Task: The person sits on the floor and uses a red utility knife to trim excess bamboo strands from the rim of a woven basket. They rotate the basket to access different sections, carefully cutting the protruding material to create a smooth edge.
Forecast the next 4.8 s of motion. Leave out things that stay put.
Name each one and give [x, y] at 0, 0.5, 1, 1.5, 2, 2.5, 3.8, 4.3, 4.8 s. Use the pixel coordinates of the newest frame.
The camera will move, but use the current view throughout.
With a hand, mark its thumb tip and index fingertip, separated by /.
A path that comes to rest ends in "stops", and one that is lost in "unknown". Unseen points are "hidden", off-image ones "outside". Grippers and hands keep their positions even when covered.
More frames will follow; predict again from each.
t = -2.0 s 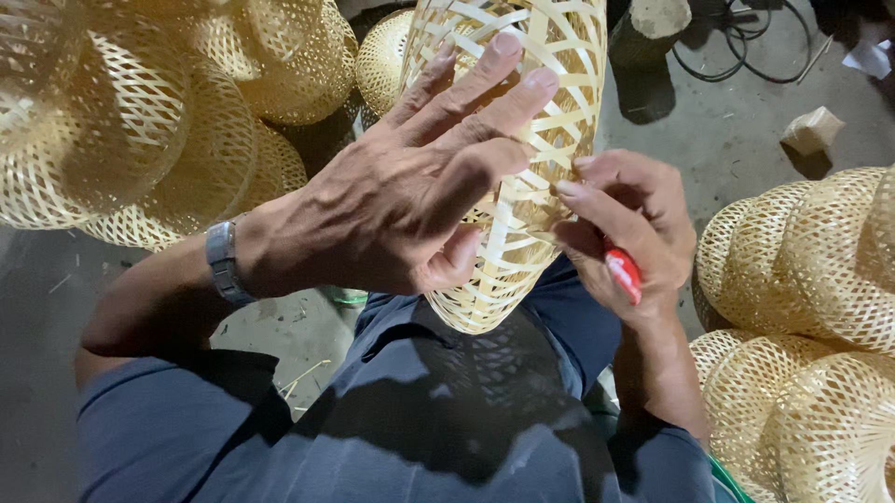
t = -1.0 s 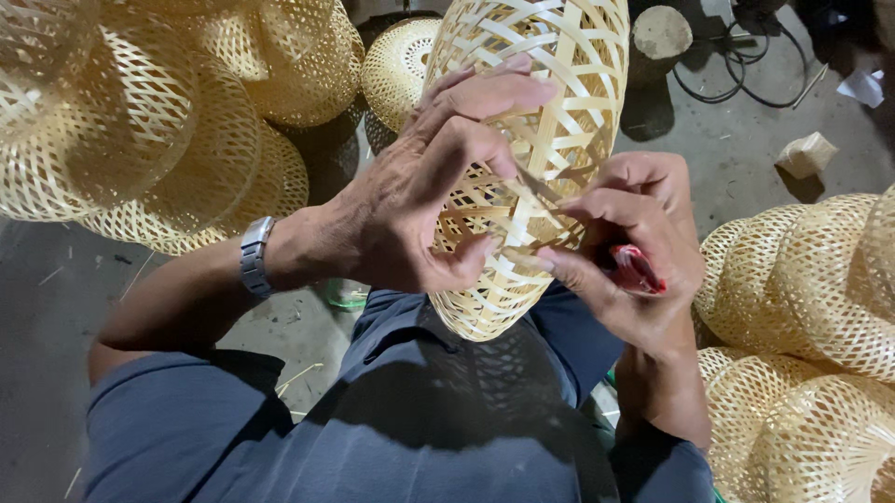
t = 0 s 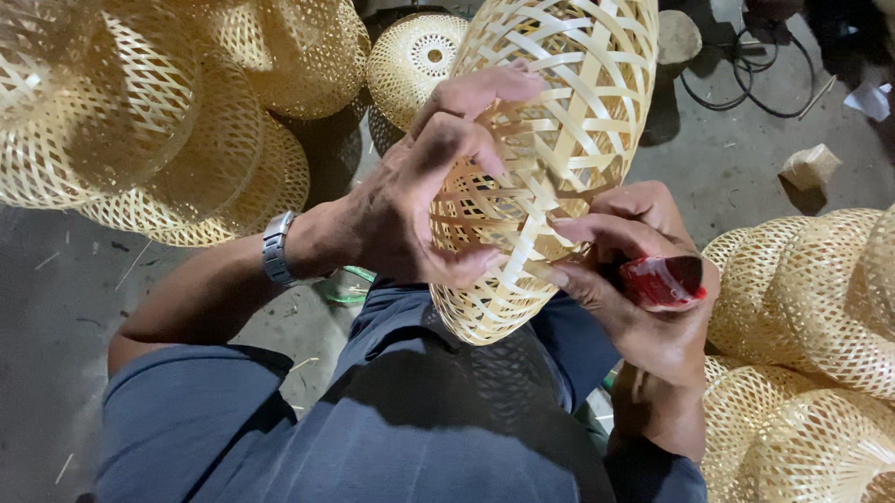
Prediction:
woven bamboo basket: [548, 147] [557, 143] [553, 186] [565, 195] [568, 194] [566, 195] [567, 190] [566, 192] [577, 188]
red utility knife: [654, 281] [607, 274] [661, 253] [591, 273] [591, 265] [602, 274] [621, 254] [618, 252] [628, 250]
left hand: [501, 246]/[496, 174] [497, 243]/[485, 190] [526, 251]/[511, 204] [535, 259]/[526, 202] [538, 260]/[524, 207] [540, 261]/[524, 208] [535, 210]/[518, 133] [543, 221]/[524, 131] [538, 156]/[550, 151]
right hand: [549, 276]/[572, 230] [529, 269]/[537, 237] [595, 248]/[600, 233] [544, 265]/[562, 230] [548, 266]/[560, 232] [552, 261]/[575, 241] [576, 240]/[616, 220] [580, 232]/[615, 219] [592, 235]/[627, 218]

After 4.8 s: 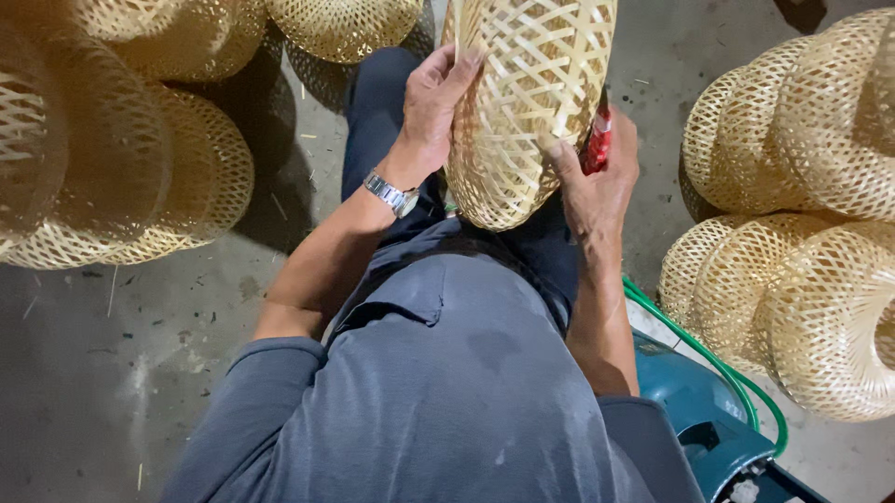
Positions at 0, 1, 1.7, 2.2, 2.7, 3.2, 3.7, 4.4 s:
woven bamboo basket: [524, 84] outside outside outside outside outside outside outside
red utility knife: [598, 142] [651, 97] [628, 121] [580, 142] [575, 168] [545, 155] [567, 160] [620, 108]
left hand: [468, 58]/[485, 46] [538, 22]/outside outside outside outside outside outside outside
right hand: [552, 138]/[591, 103] [628, 86]/[595, 84] [591, 100]/[589, 51] [523, 116]/[542, 60] [520, 110]/[537, 71] [526, 89]/[537, 49] [529, 91]/[550, 54] [550, 86]/[565, 62]

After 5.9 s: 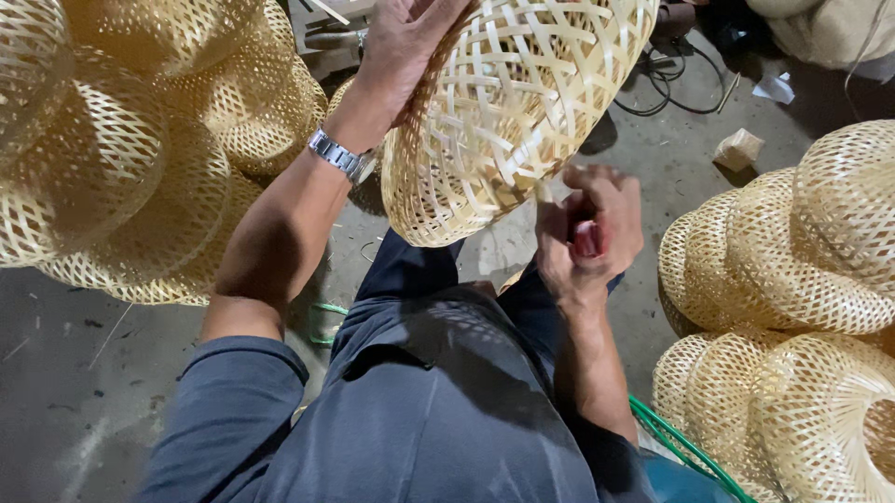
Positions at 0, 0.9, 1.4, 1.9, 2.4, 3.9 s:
woven bamboo basket: [506, 101] [473, 71] [432, 86] [426, 64] [441, 76] [438, 70]
red utility knife: [587, 236] [585, 188] [559, 205] [572, 209] [602, 171] [587, 190]
left hand: [460, 2]/outside [469, 45]/[462, 42] [454, 31]/[457, 40] [469, 56]/[474, 35] [481, 142]/[490, 109] [466, 77]/[480, 43]
right hand: [540, 187]/[569, 173] [564, 180]/[562, 148] [539, 199]/[522, 197] [550, 198]/[541, 186] [562, 172]/[601, 129] [553, 181]/[578, 149]

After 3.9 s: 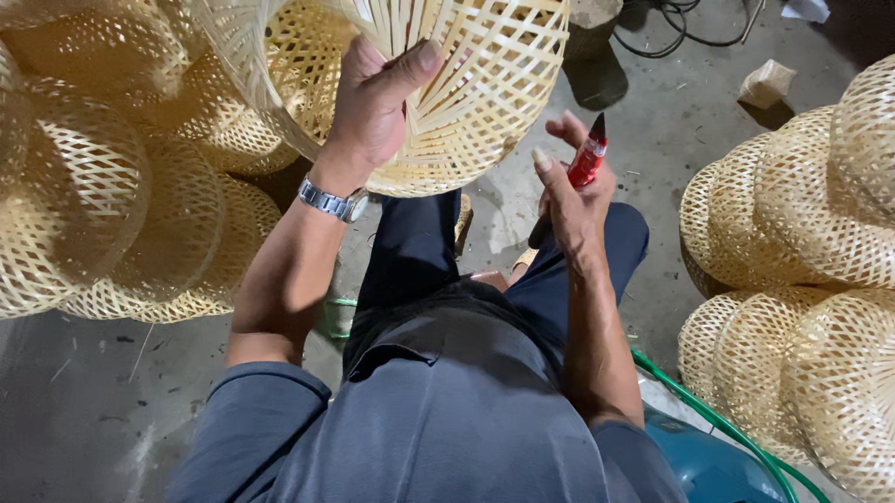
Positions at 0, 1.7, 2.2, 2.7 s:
woven bamboo basket: [399, 59] hidden [456, 75] [452, 75]
red utility knife: [585, 163] [585, 158] [601, 165] [599, 152]
right hand: [546, 158]/[571, 118] [561, 150]/[541, 127] [560, 141]/[556, 129] [577, 135]/[571, 128]

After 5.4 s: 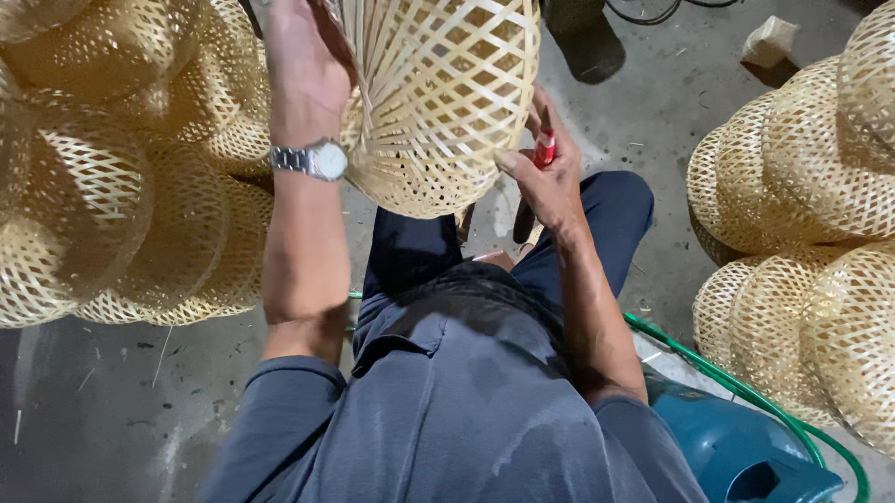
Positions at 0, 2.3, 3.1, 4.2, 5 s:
woven bamboo basket: [434, 84] [425, 81] [416, 58] [556, 52] [504, 31]
red utility knife: [544, 149] [557, 177] [567, 151] [508, 232] [510, 213]
left hand: outside [320, 2]/outside outside [355, 35]/outside outside
right hand: [498, 156]/[528, 84] [517, 172]/[525, 158] [515, 142]/[529, 102] [549, 146]/[520, 138] [516, 179]/[493, 182]

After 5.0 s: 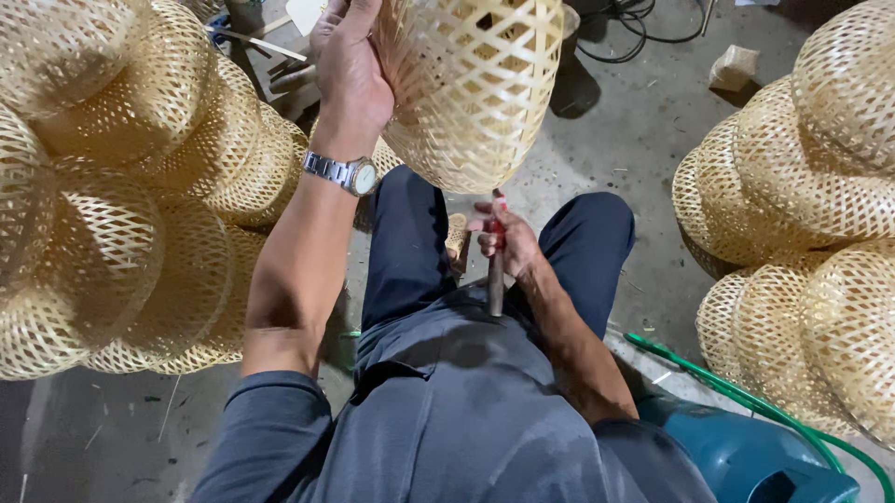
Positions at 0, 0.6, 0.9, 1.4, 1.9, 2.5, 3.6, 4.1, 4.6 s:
woven bamboo basket: [468, 70] [456, 84] [453, 100] [449, 107] [451, 103] [451, 94] [444, 67] [451, 67] [456, 67]
red utility knife: [496, 235] [574, 163] [551, 159] [538, 158] [555, 154] [583, 161] [552, 162] [572, 172] [561, 159]
left hand: outside [352, 5]/outside [366, 19]/[373, 4] [365, 28]/[369, 13] [371, 24]/[384, 15] [353, 26]/[365, 17] [364, 8]/outside unknown
right hand: [499, 202]/[478, 207] [520, 166]/[540, 123] [494, 172]/[511, 113] [488, 177]/[505, 126] [491, 167]/[520, 113] [515, 154]/[541, 124] [506, 163]/[546, 96] [541, 162]/[540, 147] [532, 152]/[540, 122]

